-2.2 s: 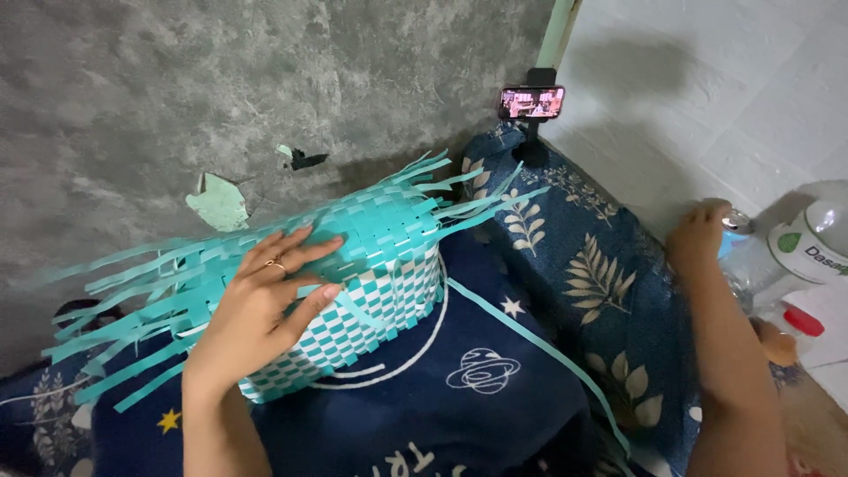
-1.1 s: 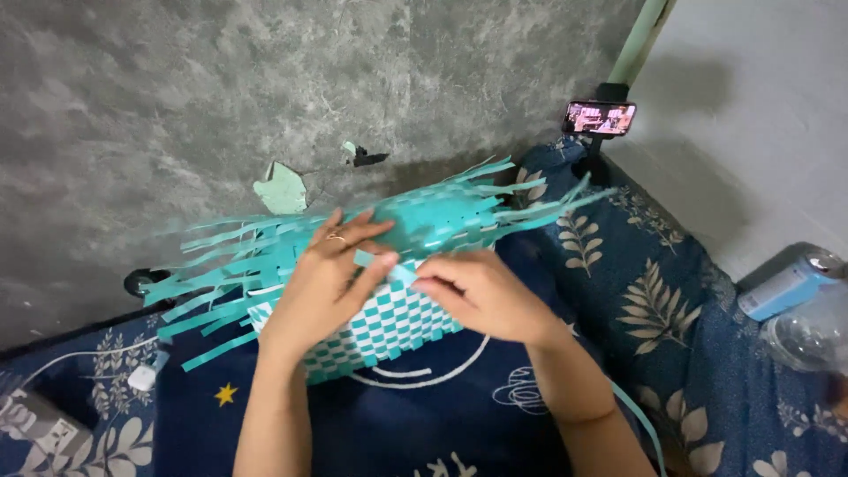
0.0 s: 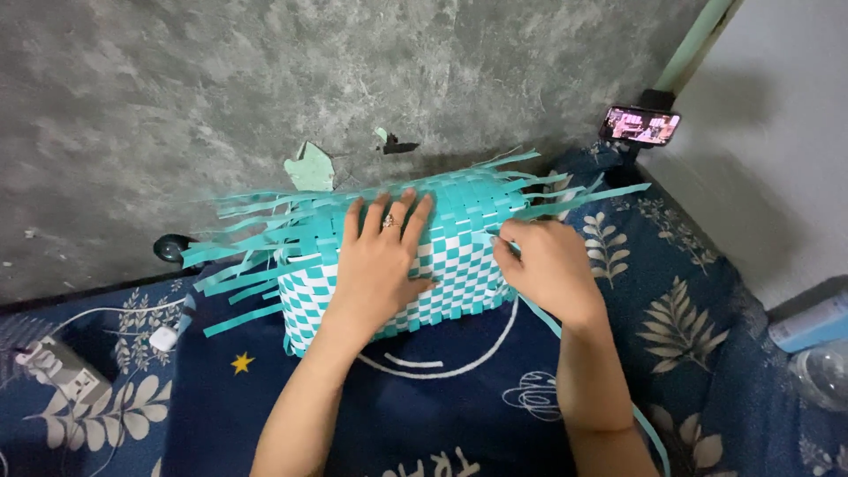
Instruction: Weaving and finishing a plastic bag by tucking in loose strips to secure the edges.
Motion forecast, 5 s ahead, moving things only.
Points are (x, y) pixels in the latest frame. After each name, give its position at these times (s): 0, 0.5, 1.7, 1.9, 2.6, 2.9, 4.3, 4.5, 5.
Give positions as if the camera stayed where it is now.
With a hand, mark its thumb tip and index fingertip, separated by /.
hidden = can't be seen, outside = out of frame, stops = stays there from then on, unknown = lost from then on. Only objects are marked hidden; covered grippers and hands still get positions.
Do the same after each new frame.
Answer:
teal and white woven plastic bag: (400, 258) (401, 263) (398, 265) (401, 265) (398, 269) (397, 268) (417, 283) (416, 282) (409, 271)
teal plastic weaving strip: (501, 238) (489, 236) (477, 235) (482, 242) (467, 235) (459, 232) (449, 348) (453, 332) (430, 302)
left hand: (426, 285)/(428, 199) (427, 284)/(430, 202) (431, 284)/(424, 203) (435, 291)/(429, 211) (441, 284)/(425, 211) (457, 256)/(423, 241) (429, 275)/(410, 222) (427, 276)/(411, 221) (413, 307)/(409, 205)
right hand: (500, 237)/(522, 265) (495, 227)/(512, 258) (481, 236)/(493, 256) (494, 239)/(497, 259) (471, 237)/(483, 246) (460, 229)/(476, 219) (465, 287)/(462, 288) (467, 295)/(465, 288) (458, 290)/(453, 292)

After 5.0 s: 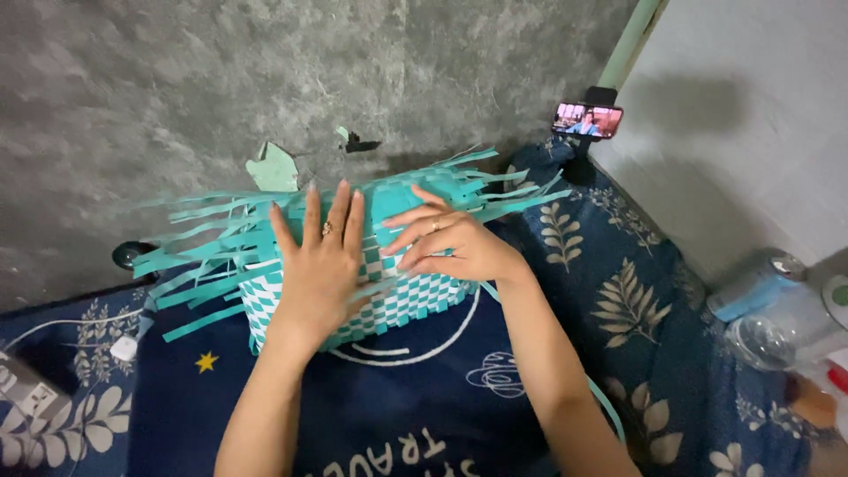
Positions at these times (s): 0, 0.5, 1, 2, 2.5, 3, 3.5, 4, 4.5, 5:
teal and white woven plastic bag: (363, 258) (355, 238) stops
teal plastic weaving strip: (382, 285) (396, 256) (382, 217) (417, 206) (413, 211) (410, 214) (409, 213) (409, 219) (414, 217) (414, 226)
left hand: (371, 294)/(359, 195) (378, 255)/(366, 175) (374, 263)/(365, 171) (374, 259)/(361, 173) (375, 260)/(363, 175) (374, 263)/(362, 178) (372, 262)/(362, 186) (373, 265)/(363, 184) (371, 258)/(364, 192) (373, 263)/(362, 197)
right hand: (405, 271)/(401, 273) (402, 248)/(389, 240) (410, 220)/(406, 222) (426, 208)/(440, 228) (416, 212)/(429, 224) (416, 217)/(429, 232) (416, 216)/(429, 228) (420, 217)/(432, 235) (422, 218)/(436, 243) (424, 226)/(440, 244)

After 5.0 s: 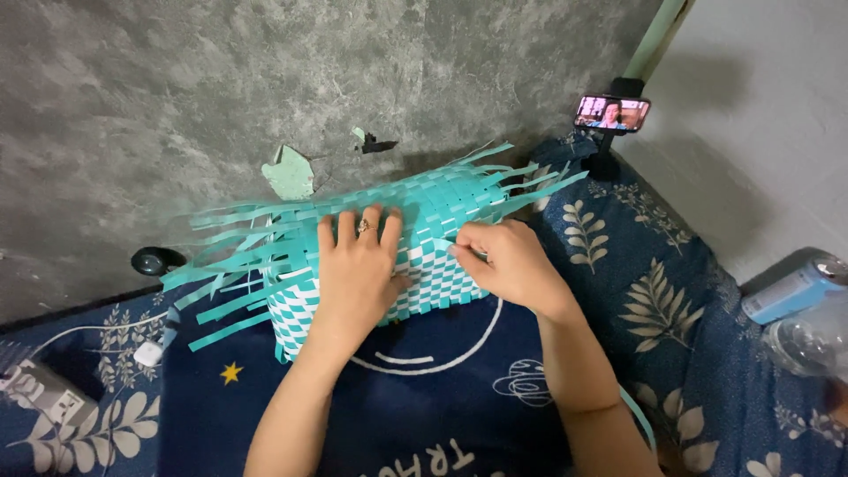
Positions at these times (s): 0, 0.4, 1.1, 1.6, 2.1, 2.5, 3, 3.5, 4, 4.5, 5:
teal and white woven plastic bag: (382, 258) (380, 259) (384, 258) (384, 257) (381, 259) (379, 262) (375, 269) (351, 262) (352, 265) (372, 272) (384, 279)
teal plastic weaving strip: (447, 245) (446, 246) (444, 243) (439, 244) (441, 245) (449, 243) (436, 258) (436, 258) (436, 258) (428, 273) (373, 305)
left hand: (402, 282)/(392, 216) (402, 286)/(395, 215) (403, 287)/(393, 211) (404, 286)/(399, 212) (406, 289)/(398, 208) (408, 292)/(397, 207) (463, 410)/(468, 351) (364, 373)/(364, 339) (348, 369)/(349, 352) (434, 289)/(399, 265) (339, 348)/(298, 381)
right hand: (459, 246)/(477, 266) (461, 244)/(478, 263) (459, 242)/(477, 266) (445, 247)/(461, 262) (439, 247)/(451, 256) (451, 245)/(456, 252) (413, 270)/(411, 208) (398, 273)/(406, 212) (396, 272)/(405, 212) (435, 263)/(414, 217) (425, 293)/(413, 220)

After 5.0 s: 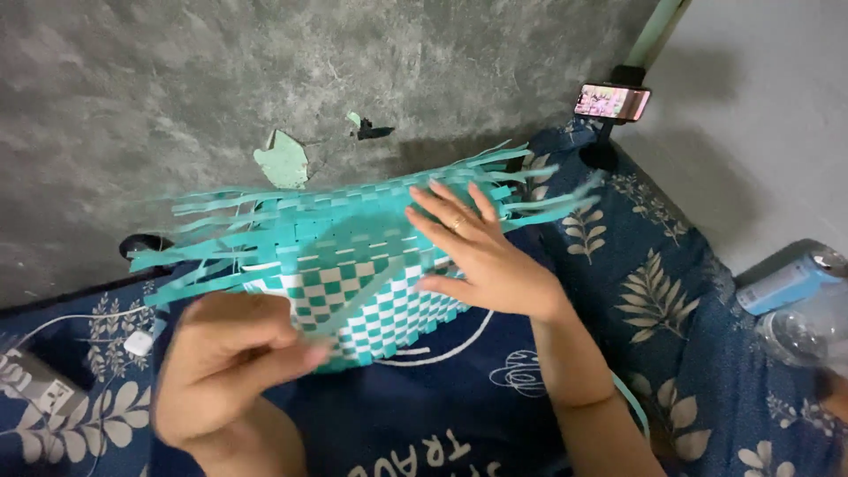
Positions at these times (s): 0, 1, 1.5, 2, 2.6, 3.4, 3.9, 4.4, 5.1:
teal and white woven plastic bag: (374, 272) (379, 269) (386, 258) (380, 266) (379, 267) (379, 267) (385, 261) (379, 270) (375, 255)
teal plastic weaving strip: (360, 299) (392, 333) (344, 275) (331, 318) (335, 334) (336, 344) (345, 352) (363, 295) (467, 308)
left hand: (324, 345)/(281, 379) (358, 331)/(356, 326) (601, 447)/(607, 466) unknown
right hand: (416, 287)/(404, 211) (419, 331)/(404, 332) (388, 281)/(383, 289) (396, 306)/(383, 306) (400, 317)/(391, 310) (405, 319)/(394, 312) (404, 317)/(389, 318) (423, 290)/(425, 295) (433, 317)/(431, 276)

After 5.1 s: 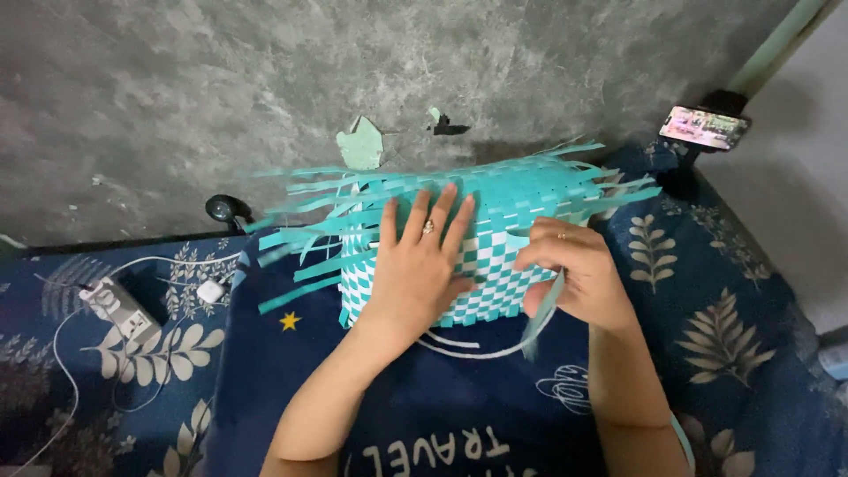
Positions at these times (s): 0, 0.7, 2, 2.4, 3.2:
teal plastic weaving strip: (546, 305) (477, 282) (525, 236) (518, 233) (499, 253)
right hand: (514, 307)/(515, 268) (499, 273)/(522, 289) (527, 240)/(546, 271) (514, 234)/(534, 260) (494, 251)/(507, 263)

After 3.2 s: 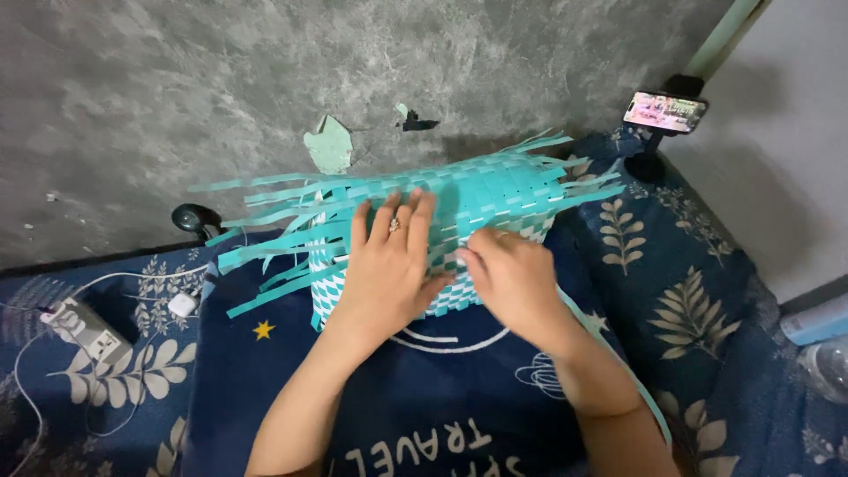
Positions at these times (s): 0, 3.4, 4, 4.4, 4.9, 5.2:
teal and white woven plastic bag: (431, 238) (386, 315) (413, 260) (405, 261) (415, 272) (407, 281)
teal plastic weaving strip: (461, 256) (368, 333) (408, 268) (392, 266) (403, 300) (389, 313)
left hand: (448, 279)/(434, 200) outside (364, 294)/(381, 257) (346, 280)/(329, 272) (375, 311)/(348, 312) (378, 330)/(349, 328)
right hand: (465, 249)/(478, 260) (749, 414)/(744, 404) (451, 315)/(423, 234) (439, 286)/(422, 208) (426, 312)/(404, 238) (416, 328)/(387, 256)

